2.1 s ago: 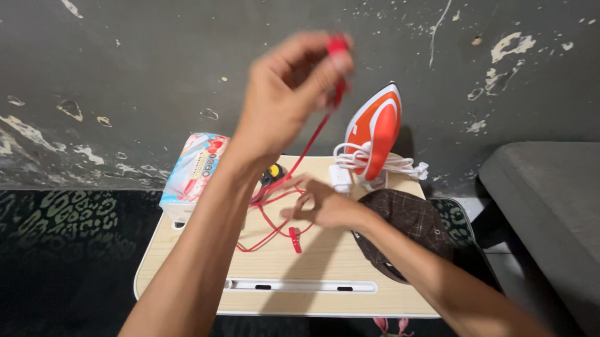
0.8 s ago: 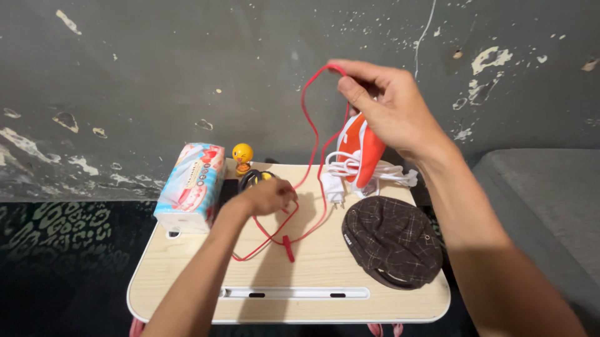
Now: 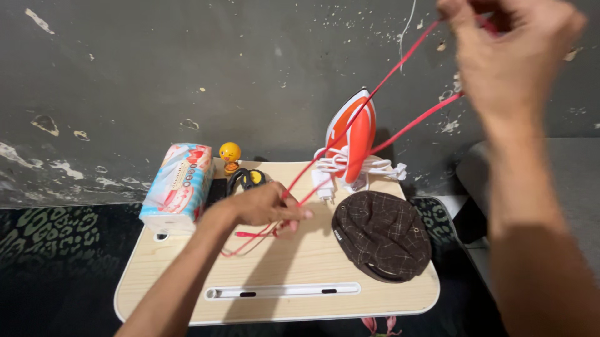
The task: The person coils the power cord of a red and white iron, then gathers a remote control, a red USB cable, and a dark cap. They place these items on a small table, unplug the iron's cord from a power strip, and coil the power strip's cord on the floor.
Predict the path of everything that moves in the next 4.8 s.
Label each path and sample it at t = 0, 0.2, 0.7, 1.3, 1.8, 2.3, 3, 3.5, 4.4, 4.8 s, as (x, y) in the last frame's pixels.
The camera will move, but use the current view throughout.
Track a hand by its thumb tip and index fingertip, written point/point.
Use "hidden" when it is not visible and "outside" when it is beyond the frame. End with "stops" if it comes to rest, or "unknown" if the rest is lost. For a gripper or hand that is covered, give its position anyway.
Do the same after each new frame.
long flat red USB cable: (375, 126) (384, 136) (346, 137) (280, 166) (287, 159) (305, 155) (310, 150) (303, 153) (276, 196) (267, 202)
left hand: (310, 218)/(290, 231) (300, 192)/(276, 209) (272, 168)/(262, 196) (280, 163)/(276, 209) (274, 167)/(292, 210) (270, 183)/(285, 209) (255, 185)/(255, 205) (298, 168)/(315, 189) (303, 230)/(294, 232) (318, 227)/(308, 244)
right hand: (452, 16)/(454, 13) (478, 40)/(483, 34) (471, 58)/(457, 61) (300, 177)/(294, 165) (335, 144)/(325, 137) (353, 136)/(349, 132) (358, 128)/(354, 129) (328, 96)/(311, 93) (284, 162)/(280, 159) (280, 167)/(281, 169)

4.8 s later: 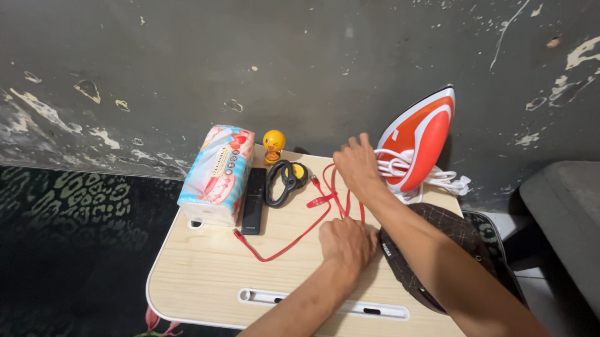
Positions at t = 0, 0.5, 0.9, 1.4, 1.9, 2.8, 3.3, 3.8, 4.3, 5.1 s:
long flat red USB cable: (339, 197) (384, 229) stops
short thin red cable: (292, 242) (295, 230) (310, 185) (392, 181) (365, 183) (375, 193) (402, 199) stops
dark brown plaid cap: (436, 251) (436, 251) (436, 251) (436, 251) (436, 251) (436, 251) (436, 251) (433, 254) (431, 254) (565, 179)
left hand: (373, 230)/(357, 244) (283, 234)/(278, 225) (309, 164)/(307, 168) (371, 188)/(376, 195) (345, 186)/(345, 194) (326, 183)/(315, 174) (338, 188)/(331, 185) (385, 226)/(371, 224) (385, 212)/(357, 211) (405, 80)/(384, 97)
right hand: (344, 158)/(344, 161) (312, 231)/(300, 216) (332, 171)/(329, 153) (385, 146)/(381, 145) (367, 175)/(364, 170) (339, 192)/(340, 169) (399, 200)/(406, 199) (416, 220)/(414, 215) (409, 203)/(427, 212) (484, 84)/(483, 86)

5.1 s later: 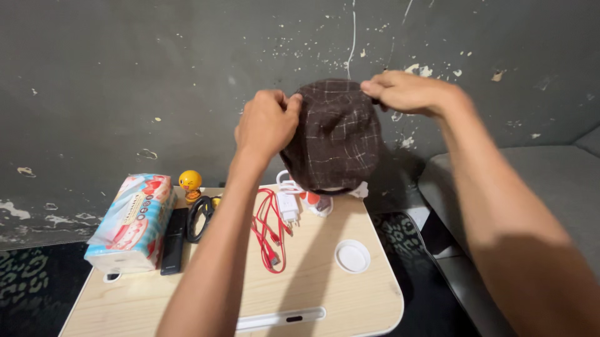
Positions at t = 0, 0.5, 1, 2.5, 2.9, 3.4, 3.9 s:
left hand: (298, 96)/(289, 112) (296, 113)/(286, 127) (279, 134)/(269, 141) (223, 29)/outside unknown
right hand: (362, 87)/(367, 88) (349, 104)/(357, 109) (346, 116)/(350, 120) (359, 4)/outside (343, 13)/outside unknown

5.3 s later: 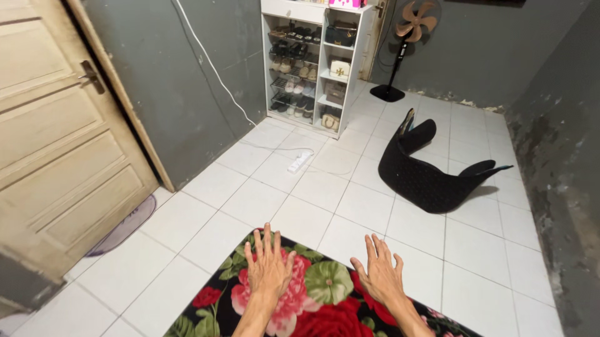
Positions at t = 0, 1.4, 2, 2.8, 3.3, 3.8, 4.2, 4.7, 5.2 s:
white charger with thin cable: hidden (298, 151) (298, 151) (298, 151) (298, 151) (301, 166) (301, 166) (301, 167) (300, 161)
left hand: (293, 253)/(275, 232) (268, 99)/(262, 94) (280, 79)/(277, 74) (297, 109)/(295, 105) (298, 154)/(298, 149) (300, 177)/(298, 172) (302, 178)/(298, 172) (304, 180)/(298, 176) (304, 181)/(297, 178)
right hand: (353, 260)/(370, 237) (296, 113)/(308, 108) (301, 86)/(312, 83) (308, 115)/(318, 113) (303, 158)/(309, 155) (300, 174)/(305, 168) (299, 173)/(304, 169) (299, 174)/(304, 171) (299, 167)/(304, 165)

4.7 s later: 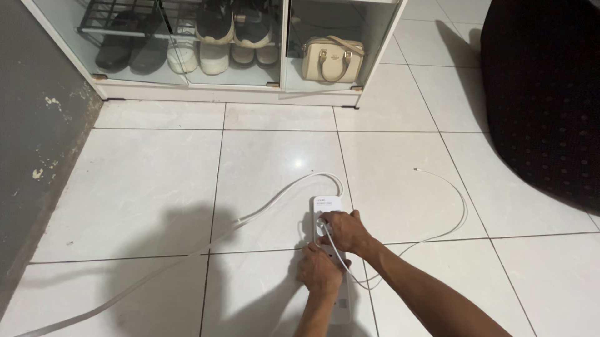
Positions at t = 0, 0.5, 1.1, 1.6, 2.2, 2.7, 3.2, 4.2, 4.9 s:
white charger with thin cable: (323, 226) (323, 211) (421, 196) (441, 231) (418, 248) (416, 239) (443, 262) hidden hidden
left hand: (350, 263)/(316, 249) (348, 264)/(311, 250) (384, 227)/(411, 241) (374, 266)/(367, 267) (382, 295)/(377, 292) (378, 248)/(364, 258) (333, 166)/(318, 128) unknown
right hand: (321, 243)/(324, 221) (318, 227)/(323, 205) (399, 207)/(413, 180) (421, 235)/(441, 224) (404, 254)/(419, 242) (398, 248)/(418, 222) (403, 184)/(427, 155) unknown

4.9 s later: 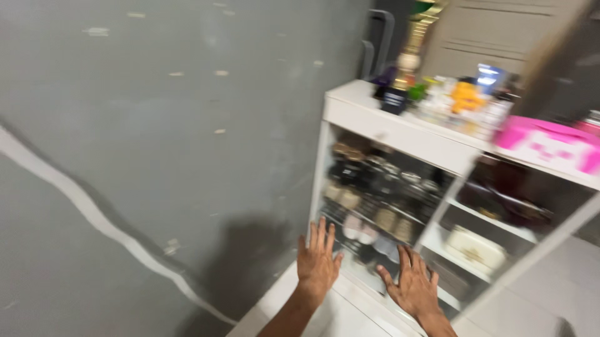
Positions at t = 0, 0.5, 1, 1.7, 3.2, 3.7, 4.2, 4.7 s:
white power strip cord with plug: (108, 227) (108, 227) (108, 227) outside outside outside outside (63, 75)
left hand: (342, 254)/(331, 225) (170, 216)/(142, 181) outside outside outside outside outside outside
right hand: (380, 268)/(402, 245) (236, 210)/(258, 178) outside/(29, 66) outside outside outside outside outside

